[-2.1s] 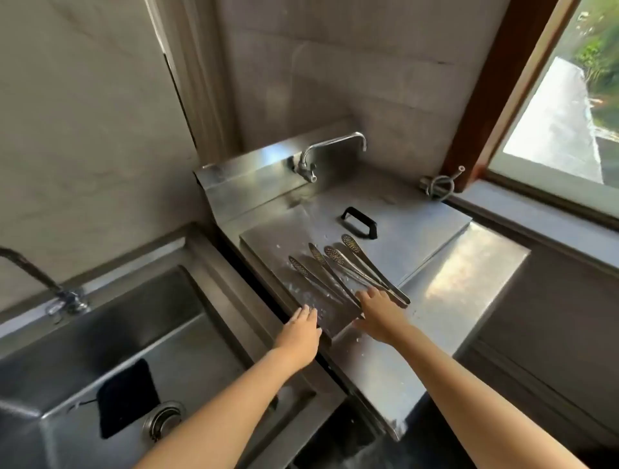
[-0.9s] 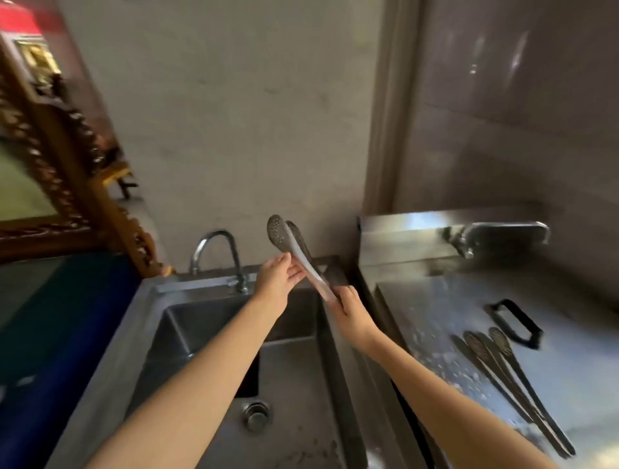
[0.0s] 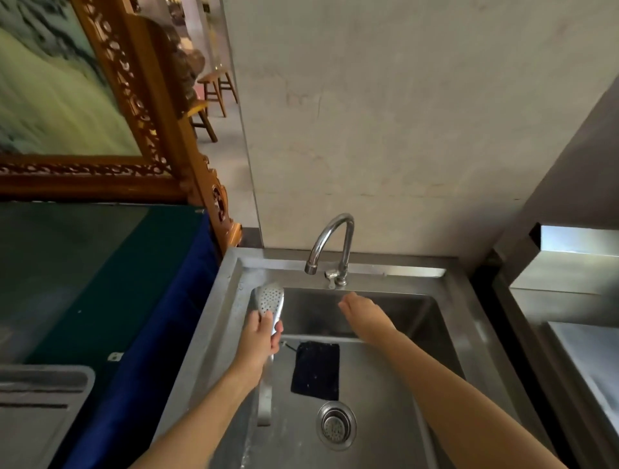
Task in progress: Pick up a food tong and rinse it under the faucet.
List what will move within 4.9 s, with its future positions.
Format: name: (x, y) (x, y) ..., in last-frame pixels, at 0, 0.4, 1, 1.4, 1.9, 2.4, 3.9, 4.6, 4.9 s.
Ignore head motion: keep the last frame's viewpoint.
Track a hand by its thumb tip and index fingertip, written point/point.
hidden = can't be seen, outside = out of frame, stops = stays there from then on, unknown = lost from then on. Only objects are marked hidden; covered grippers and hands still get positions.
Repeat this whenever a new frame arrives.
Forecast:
perforated steel food tongs: (267, 353) (294, 346) (296, 342) (299, 341) (309, 330) (321, 327) stops
left hand: (271, 312)/(278, 312) (300, 313)/(305, 319) (302, 314)/(306, 316) (305, 311)/(311, 315) (308, 295)/(314, 301) (312, 277)/(321, 281) (316, 270)/(320, 281) (326, 281)/(316, 276) (296, 274)/(300, 284)
right hand: (342, 301)/(347, 306) (333, 295)/(329, 268) (339, 287)/(329, 265) (336, 282)/(329, 268) (330, 322)/(331, 318) (322, 361)/(321, 374) (324, 351)/(326, 369) (326, 348)/(327, 361) (340, 341)/(337, 338)

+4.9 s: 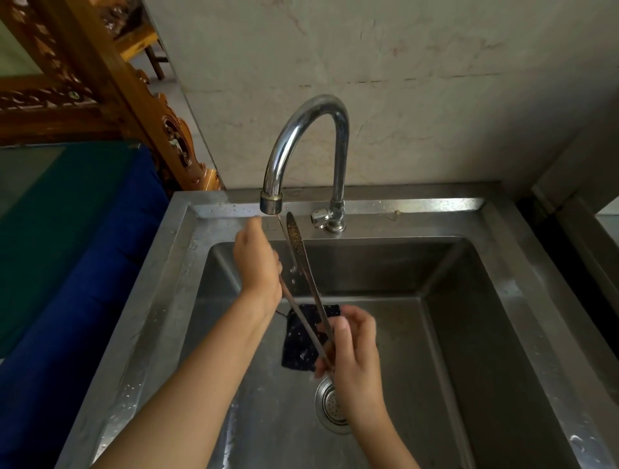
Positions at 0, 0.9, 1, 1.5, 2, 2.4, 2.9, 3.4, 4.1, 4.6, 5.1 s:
perforated steel food tongs: (308, 295) (306, 294) (309, 295) (315, 299) (313, 296) (317, 287) (311, 276) (314, 322) (288, 322) (300, 320) (290, 313)
left hand: (259, 219)/(265, 235) (260, 228)/(299, 222) (281, 226)/(302, 222) (310, 250)/(313, 247) (282, 210)/(284, 207) (296, 223)/(304, 220) (300, 229)/(305, 233) (287, 219)/(312, 244) (266, 217)/(282, 228) (275, 218)/(295, 236) (270, 210)/(282, 228)
right hand: (334, 319)/(329, 314) (310, 323)/(308, 325) (313, 322)/(312, 326) (319, 328)/(320, 329) (316, 319)/(317, 321) (318, 310)/(319, 312) (310, 295)/(312, 305) (307, 218)/(302, 243) (275, 219)/(271, 241) (286, 208)/(279, 231) (281, 218)/(275, 244)

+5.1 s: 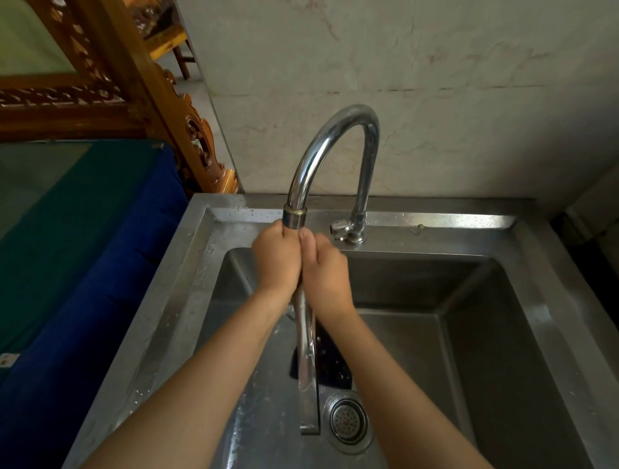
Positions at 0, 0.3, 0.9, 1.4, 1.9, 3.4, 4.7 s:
perforated steel food tongs: (306, 331) (327, 316) (310, 327) (311, 304) (299, 266) (325, 330) (318, 288)
left hand: (290, 220)/(301, 240) (296, 213)/(306, 239) (310, 208)/(317, 239) (310, 248)/(324, 262) (297, 264)/(309, 273) (318, 273)/(332, 255) (320, 264)/(316, 244)
right hand: (302, 230)/(294, 257) (318, 217)/(309, 247) (329, 231)/(319, 257) (324, 205)/(316, 232) (305, 206)/(308, 231) (324, 261)/(289, 285) (304, 298)/(306, 298)

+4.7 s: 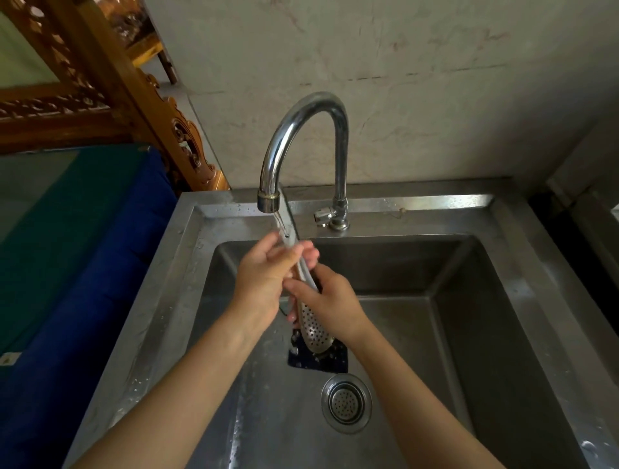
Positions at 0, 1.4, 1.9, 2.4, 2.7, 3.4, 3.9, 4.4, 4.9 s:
perforated steel food tongs: (301, 271) (296, 240) (290, 228) (272, 219) (273, 226) (324, 322) (312, 461) outside outside
left hand: (300, 248)/(296, 229) (299, 197)/(311, 212) (296, 209)/(306, 207) (278, 211)/(288, 205) (290, 223)/(295, 220) (318, 335)/(307, 340) outside/(329, 448) outside/(331, 462) (387, 437)/(382, 410)
right hand: (288, 281)/(289, 281) (299, 248)/(305, 271) (305, 246)/(297, 271) (300, 254)/(286, 274) (320, 250)/(295, 268) (377, 372)/(390, 358) outside/(415, 452) outside/(411, 447) (433, 462)/(448, 411)

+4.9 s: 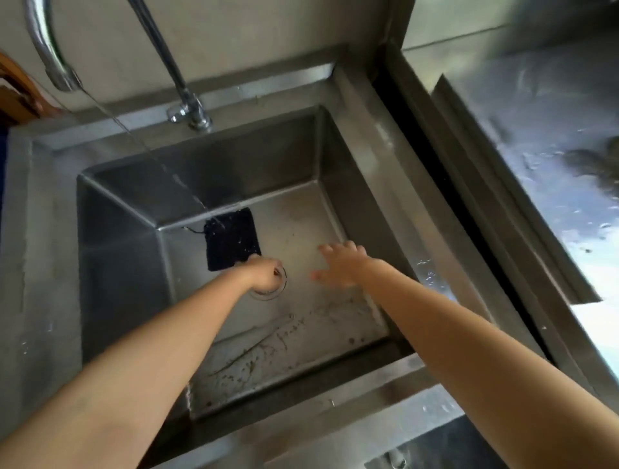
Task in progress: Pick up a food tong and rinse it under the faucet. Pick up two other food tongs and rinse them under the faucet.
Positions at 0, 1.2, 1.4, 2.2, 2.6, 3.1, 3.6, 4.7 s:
perforated steel food tongs: hidden outside outside (605, 119) (329, 12) (114, 184) (180, 211) (184, 199)
left hand: (282, 277)/(280, 265) (610, 237)/(608, 188) (581, 245)/(580, 198) (551, 95)/(554, 79) outside (34, 139)/(52, 124) (141, 179)/(151, 173) (160, 157)/(166, 155)
right hand: (309, 274)/(320, 244) outside outside outside/(610, 159) (345, 47)/(351, 76) (131, 198)/(136, 214) (183, 217)/(185, 228) (190, 211)/(189, 221)

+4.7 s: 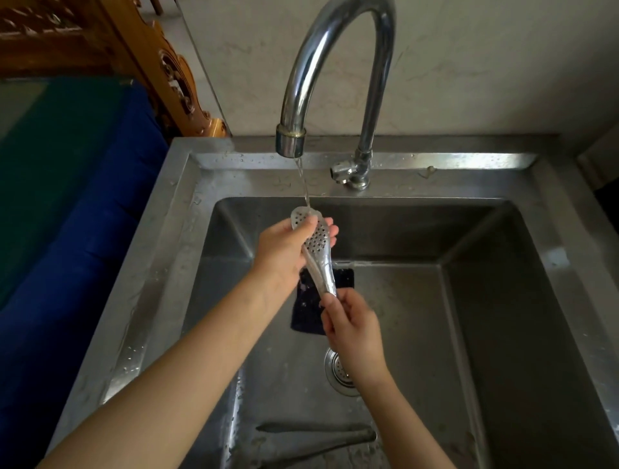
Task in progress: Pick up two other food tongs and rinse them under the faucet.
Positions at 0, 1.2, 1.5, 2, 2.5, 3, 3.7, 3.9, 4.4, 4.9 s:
perforated steel food tongs: (326, 278) (331, 265) (331, 270) (336, 273) (332, 270) (333, 259) (333, 255) (342, 255) (354, 246) (329, 208)
left hand: (317, 220)/(325, 219) (325, 223)/(326, 222) (305, 206)/(322, 209) (285, 184)/(323, 185) (299, 193)/(318, 180) (302, 179)/(301, 171) (284, 168)/(319, 200) (294, 178)/(330, 189) (311, 160)/(333, 172) (302, 135)/(305, 142)
right hand: (327, 294)/(324, 310) (330, 278)/(328, 294) (331, 283)/(326, 294) (332, 285)/(324, 295) (332, 275)/(340, 304) (330, 273)/(326, 284) (330, 284)/(330, 289) (344, 284)/(338, 299) (359, 270)/(356, 297) (342, 227)/(311, 245)

